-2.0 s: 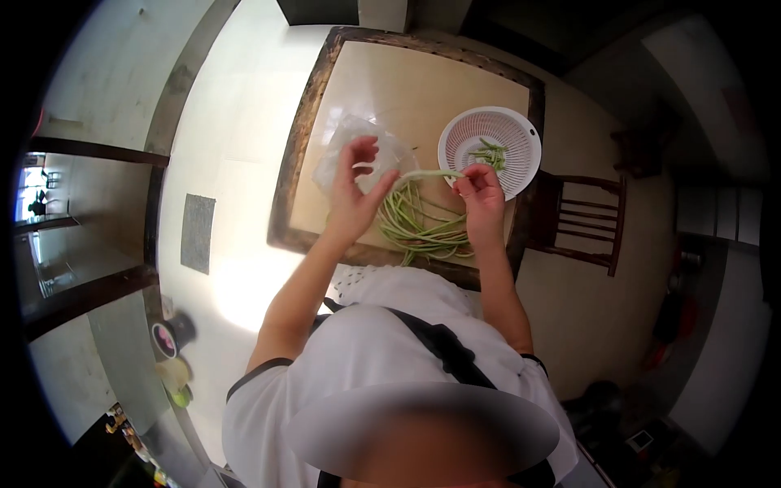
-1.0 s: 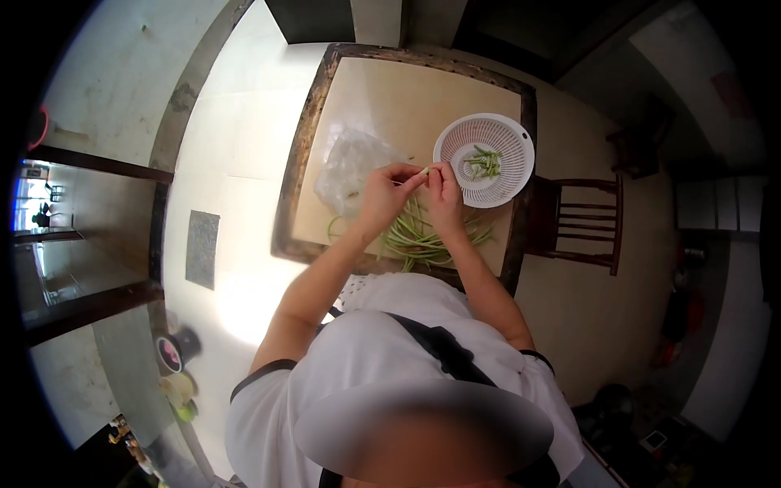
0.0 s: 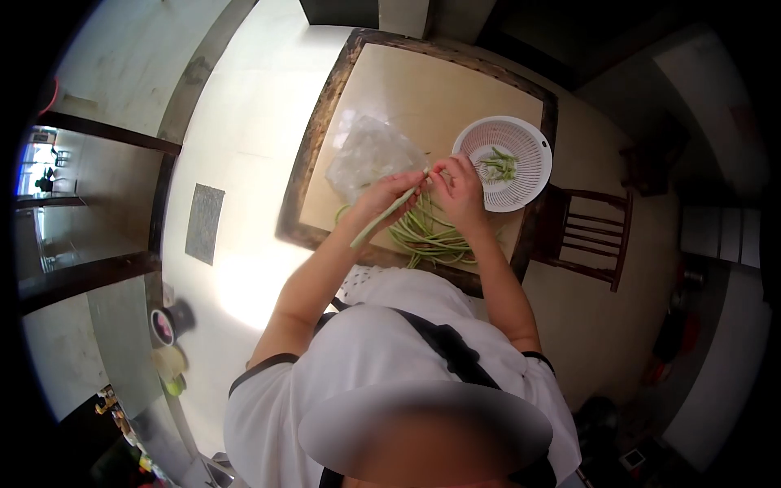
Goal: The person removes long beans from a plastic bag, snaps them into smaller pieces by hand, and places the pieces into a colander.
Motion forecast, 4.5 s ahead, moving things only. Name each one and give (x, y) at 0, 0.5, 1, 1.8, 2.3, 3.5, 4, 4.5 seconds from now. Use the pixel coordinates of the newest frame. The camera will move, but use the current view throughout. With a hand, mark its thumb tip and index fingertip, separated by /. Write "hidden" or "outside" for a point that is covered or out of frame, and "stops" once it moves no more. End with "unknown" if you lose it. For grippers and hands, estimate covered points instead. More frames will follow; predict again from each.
green long bean: (388, 211) (319, 192) (357, 161) (373, 154) (378, 159) (396, 184) (401, 178) (416, 179)
left hand: (416, 175)/(422, 177) (336, 154)/(341, 158) (361, 149)/(368, 145) (368, 153)/(368, 151) (382, 161)/(383, 159) (386, 188)/(386, 184) (383, 175)/(384, 177) (397, 193)/(398, 184)
right hand: (432, 174)/(438, 168) (373, 160)/(376, 150) (371, 161)/(370, 152) (403, 164)/(399, 172) (386, 172)/(382, 176) (405, 186)/(408, 179) (398, 174)/(399, 174) (429, 164)/(426, 164)

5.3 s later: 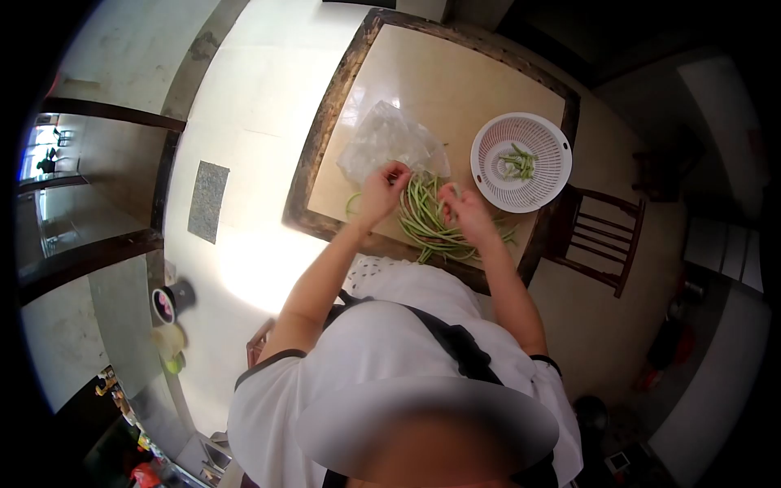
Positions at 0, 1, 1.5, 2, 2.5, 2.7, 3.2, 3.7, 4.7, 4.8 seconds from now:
green long bean: hidden (439, 203) (435, 181) (387, 186) (391, 185) (396, 186) (299, 169) (338, 205) (353, 149) (354, 152)
clear plastic bag: (389, 144) (398, 138) (374, 150) stops
left hand: (407, 175)/(406, 174) (390, 140)/(391, 138) (425, 176)/(429, 172) (385, 155)/(394, 152) (385, 153)/(393, 151) (389, 150)/(396, 151) (247, 128)/(258, 126) (374, 119)/(381, 123) (400, 151)/(404, 142) (401, 155)/(405, 146)
right hand: (445, 189)/(444, 195) (442, 212)/(443, 206) (444, 187)/(445, 173) (396, 152)/(401, 151) (396, 149)/(400, 148) (405, 149)/(407, 150) (432, 161)/(436, 154) (384, 168)/(359, 156) (442, 159)/(438, 166) (441, 156)/(438, 162)

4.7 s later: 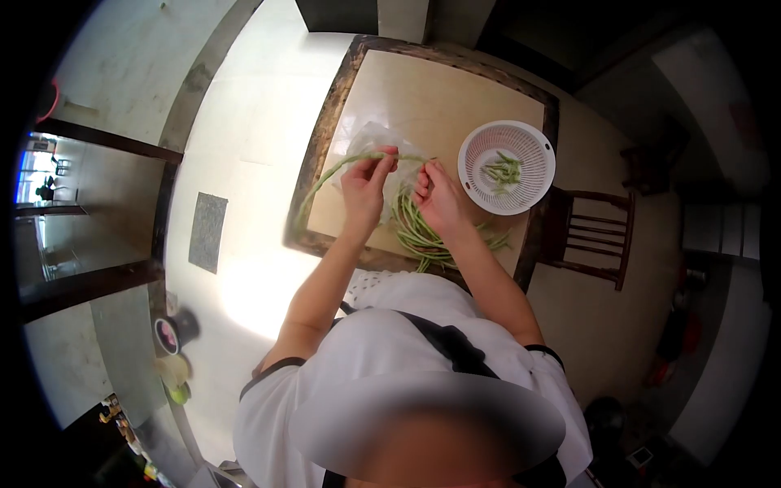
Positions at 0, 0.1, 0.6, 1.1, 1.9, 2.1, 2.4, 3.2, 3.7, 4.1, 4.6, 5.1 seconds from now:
green long bean: (348, 160) (349, 164) (318, 145) (378, 142) (398, 149) (397, 169) (393, 168) (398, 166) (396, 166) (414, 168) (442, 173) (440, 172)
left hand: (390, 158)/(393, 150) (391, 162)/(394, 154) (357, 151)/(363, 144) (377, 154)/(383, 147) (399, 172)/(400, 169) (406, 176)/(405, 172) (403, 177)/(403, 161) (406, 176)/(406, 166) (408, 179)/(404, 157) (422, 196)/(419, 154) (384, 165)/(383, 161) (428, 190)/(430, 188)
right hand: (429, 164)/(426, 171) (428, 163)/(426, 168) (467, 156)/(461, 155) (408, 192)/(404, 204) (403, 186)/(402, 189) (408, 186)/(410, 191) (446, 156)/(441, 164) (408, 180)/(407, 180) (437, 162)/(436, 163) (413, 177)/(416, 168) (450, 159)/(443, 167) (454, 157)/(450, 161)

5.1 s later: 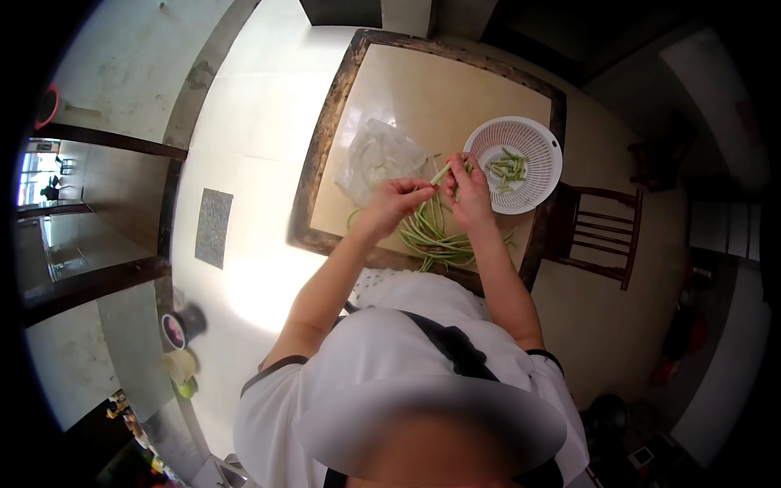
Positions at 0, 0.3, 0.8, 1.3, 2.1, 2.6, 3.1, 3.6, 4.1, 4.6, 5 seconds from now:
green long bean: (442, 173) (440, 178) (444, 203) hidden hidden hidden hidden hidden hidden hidden hidden
green long bean: hidden hidden hidden hidden (439, 195) (462, 236) (459, 193) (432, 185) (422, 185) (422, 178) (358, 160)
left hand: (429, 191)/(432, 189) (425, 188)/(428, 188) (413, 177)/(414, 175) (368, 162)/(368, 160) (423, 204)/(432, 203) (396, 166)/(408, 170) (413, 186)/(413, 176) (394, 160)/(408, 154) (411, 163)/(418, 155) (428, 193)/(434, 191) (347, 154)/(355, 147)
right hand: (456, 158)/(451, 162) (453, 161)/(447, 166) (447, 184)/(444, 192) (462, 187)/(461, 184) (468, 218)/(468, 210) (517, 173)/(509, 176) (525, 152)/(518, 152) (501, 183)/(494, 180) (441, 230)/(433, 241) (441, 188)/(434, 198) (437, 203)/(431, 216)

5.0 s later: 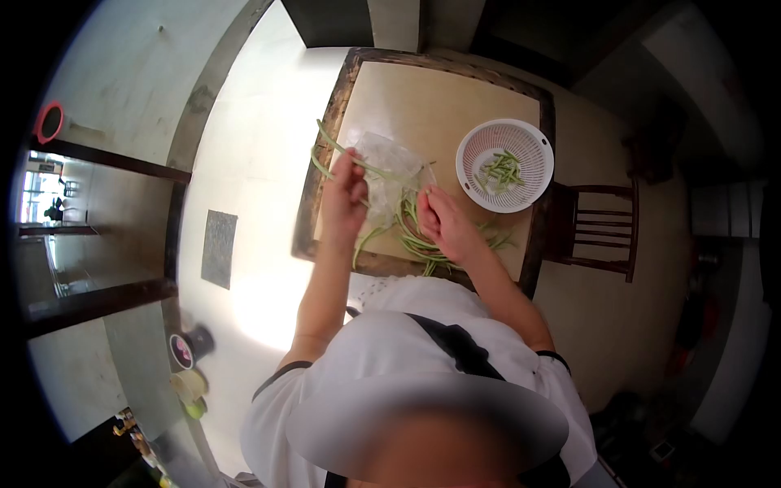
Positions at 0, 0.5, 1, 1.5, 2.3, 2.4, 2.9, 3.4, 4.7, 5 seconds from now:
green long bean: (356, 162) (405, 182) (421, 181) (399, 181) (379, 170) (383, 172) (383, 185) (396, 202) (406, 184) (400, 164)
left hand: (346, 157)/(353, 151) (400, 166)/(409, 164) (420, 192)/(424, 186) (394, 176)/(400, 164) (417, 184)/(422, 181) (419, 190)/(422, 184) (415, 187)/(414, 183) (384, 165)/(405, 163) (394, 172)/(404, 170) (404, 178)/(412, 175)
right hand: (432, 197)/(427, 209) (414, 203)/(406, 215) (418, 190)/(415, 205) (441, 175)/(429, 187) (423, 190)/(418, 197) (423, 186)/(416, 192) (434, 182)/(428, 186) (421, 201)/(413, 204) (415, 206)/(412, 212) (425, 205)/(423, 211)

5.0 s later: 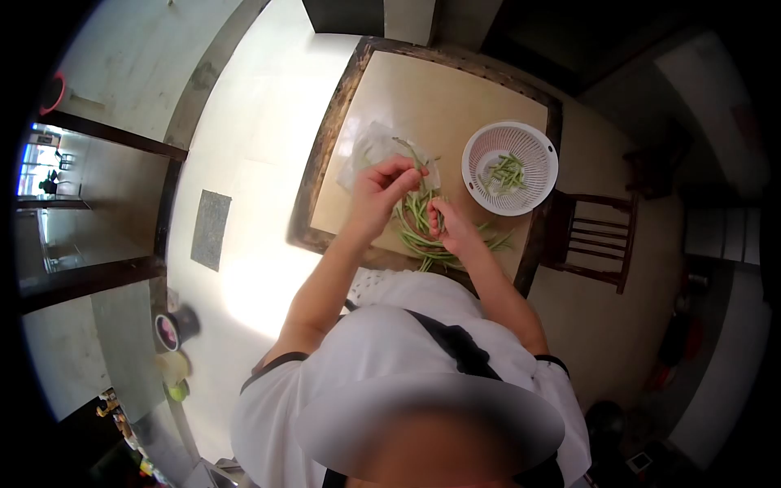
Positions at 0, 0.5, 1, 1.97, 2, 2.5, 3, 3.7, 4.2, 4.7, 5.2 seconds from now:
green long bean: (415, 159) (421, 181) (468, 210) hidden hidden hidden hidden hidden hidden hidden hidden
green long bean: hidden hidden hidden (429, 236) (429, 236) (428, 168) (459, 194) (420, 214) (405, 218) (398, 182) (449, 178)
left hand: (418, 173)/(425, 171) (417, 181)/(423, 182) (400, 163)/(403, 165) (393, 202)/(393, 204) (393, 202)/(394, 204) (424, 165)/(437, 161) (446, 212)/(457, 209) (414, 213)/(419, 214) (393, 179)/(402, 183) (375, 154)/(388, 157) (448, 235)/(453, 227)
right hand: (430, 202)/(428, 208) (422, 196)/(416, 190) (466, 195)/(463, 196) (458, 238)/(456, 235) (459, 237)/(457, 234) (449, 206)/(443, 196) (482, 167)/(473, 165) (426, 213)/(429, 206) (413, 180)/(412, 178) (408, 160)/(412, 152) (453, 183)/(442, 188)

